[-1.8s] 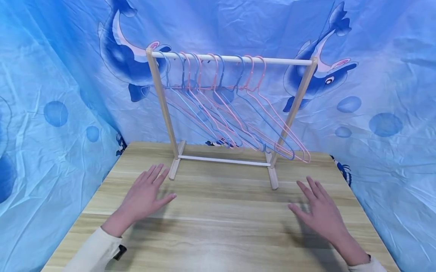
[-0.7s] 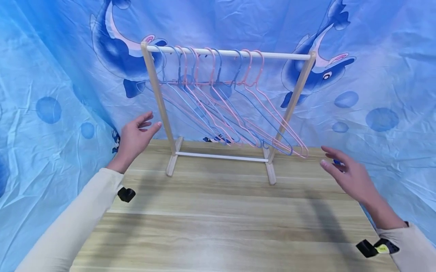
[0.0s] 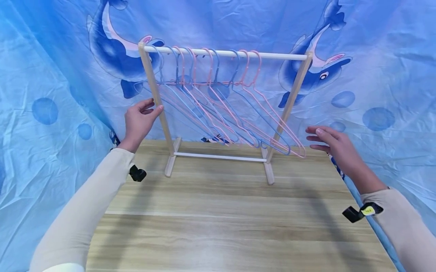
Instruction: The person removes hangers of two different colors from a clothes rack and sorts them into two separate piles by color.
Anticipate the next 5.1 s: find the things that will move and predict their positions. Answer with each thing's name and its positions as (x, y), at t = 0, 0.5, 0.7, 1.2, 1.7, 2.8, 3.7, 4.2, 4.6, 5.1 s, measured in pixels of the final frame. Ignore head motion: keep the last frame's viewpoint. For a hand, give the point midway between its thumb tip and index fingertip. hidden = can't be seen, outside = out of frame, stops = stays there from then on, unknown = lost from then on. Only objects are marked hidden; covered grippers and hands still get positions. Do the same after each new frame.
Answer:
pink wire hanger: (253, 88) (253, 88) (253, 88) (253, 88) (253, 88) (260, 80) (283, 86) (296, 104) (307, 114) (311, 134)
right hand: (309, 128) (292, 119) (285, 115) (269, 105) (264, 106) (272, 98) (299, 106) (315, 120) (325, 131) (331, 151)

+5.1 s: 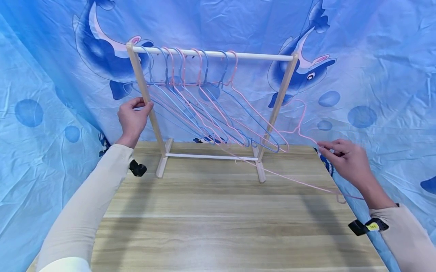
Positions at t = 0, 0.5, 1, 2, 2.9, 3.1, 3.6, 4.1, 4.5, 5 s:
pink wire hanger: (298, 132) (298, 154) (296, 166) (294, 183) (290, 188) stops
right hand: (318, 149) (318, 169) (316, 180) (312, 195) (305, 198) (305, 199) (305, 189) (301, 148) (288, 122) (267, 106)

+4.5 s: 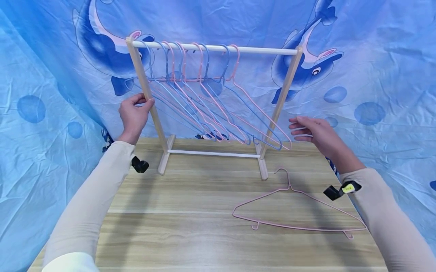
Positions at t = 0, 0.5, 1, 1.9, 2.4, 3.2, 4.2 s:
pink wire hanger: (234, 81) (234, 81) (234, 81) (236, 79) (246, 72) (267, 97) (289, 129)
right hand: (291, 119) (269, 103) (254, 104) (255, 101) (266, 98) (292, 120) (314, 150)

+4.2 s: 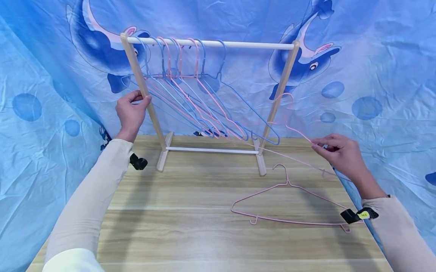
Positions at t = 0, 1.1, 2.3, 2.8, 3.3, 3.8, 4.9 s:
pink wire hanger: (286, 125) (295, 165) (289, 178) (286, 180) stops
right hand: (311, 146) (325, 183) (314, 193) (309, 194) (307, 185) (298, 148) (252, 99)

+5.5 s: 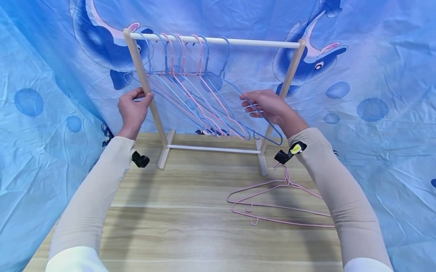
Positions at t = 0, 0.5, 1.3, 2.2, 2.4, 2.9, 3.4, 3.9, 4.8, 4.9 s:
blue wire hanger: (223, 77) (223, 76) (247, 72) (264, 100) (265, 104) (264, 117) (248, 137) (221, 149) (169, 164) (163, 166)
right hand: (239, 95) (240, 92) (266, 91) (284, 115) (285, 118) (283, 129) (267, 145) (238, 158) (185, 172) (182, 173)

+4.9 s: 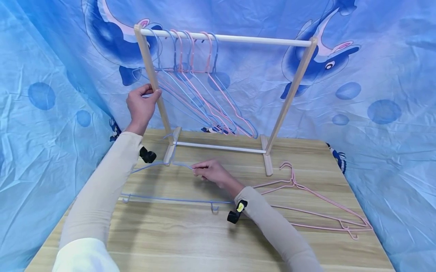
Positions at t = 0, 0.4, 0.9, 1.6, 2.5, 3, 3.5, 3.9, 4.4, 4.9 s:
blue wire hanger: (169, 162) (164, 164) (162, 166) (163, 170) stops
right hand: (187, 171) (178, 173) (176, 175) (177, 177) (193, 173) (233, 162) (252, 135) (248, 112) (231, 95) (223, 93)

